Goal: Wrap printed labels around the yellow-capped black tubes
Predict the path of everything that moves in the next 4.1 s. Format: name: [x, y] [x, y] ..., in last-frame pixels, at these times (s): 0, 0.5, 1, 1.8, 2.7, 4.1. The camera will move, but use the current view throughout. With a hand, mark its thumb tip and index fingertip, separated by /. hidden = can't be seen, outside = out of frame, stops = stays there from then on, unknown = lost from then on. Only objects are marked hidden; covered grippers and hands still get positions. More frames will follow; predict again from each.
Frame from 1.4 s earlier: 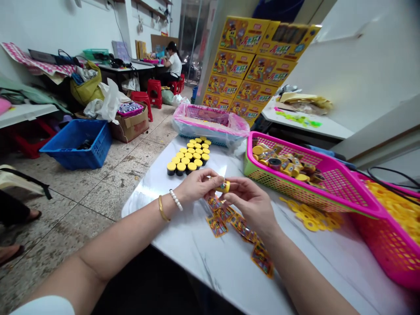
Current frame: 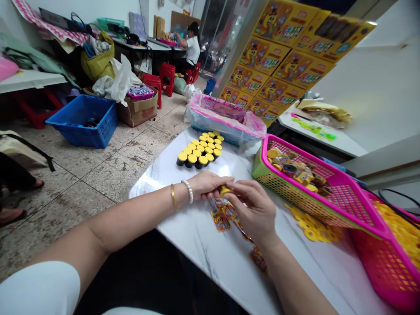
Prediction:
orange printed label: hidden hidden [218, 195] [248, 179] [238, 179] [234, 183]
left hand: [236, 177]/[225, 190] [246, 185]/[228, 194] [223, 167]/[219, 175] [235, 172]/[227, 178] [239, 178]/[236, 180] [236, 183]/[230, 183]

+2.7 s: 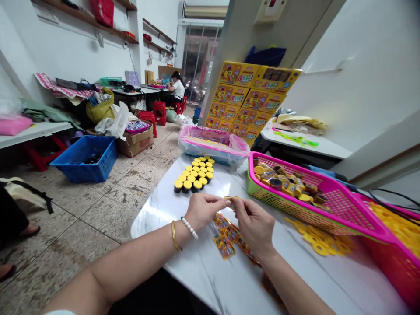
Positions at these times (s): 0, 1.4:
right hand: [233, 199]/[229, 203] [220, 186]/[226, 184]

